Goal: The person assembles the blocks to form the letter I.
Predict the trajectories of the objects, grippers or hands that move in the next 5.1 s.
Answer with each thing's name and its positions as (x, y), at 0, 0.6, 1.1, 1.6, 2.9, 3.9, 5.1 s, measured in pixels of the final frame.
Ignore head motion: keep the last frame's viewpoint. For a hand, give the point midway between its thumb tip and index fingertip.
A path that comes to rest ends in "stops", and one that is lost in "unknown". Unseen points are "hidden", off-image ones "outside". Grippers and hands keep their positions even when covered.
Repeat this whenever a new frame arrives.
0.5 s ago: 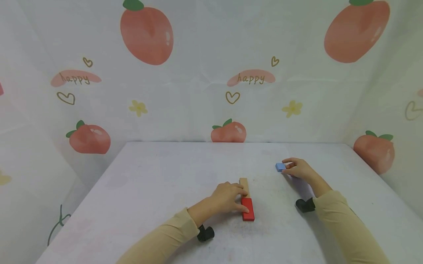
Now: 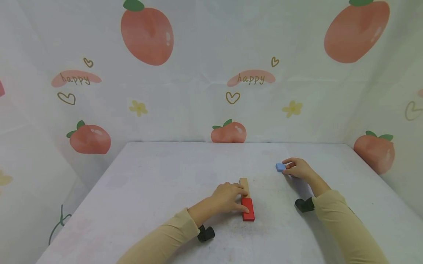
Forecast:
small blue block: (280, 167) (280, 167) (276, 167) (272, 168) (260, 171) (253, 171) (246, 171)
right hand: (283, 169) (282, 170) (278, 169) (275, 170) (261, 172) (253, 173) (247, 173)

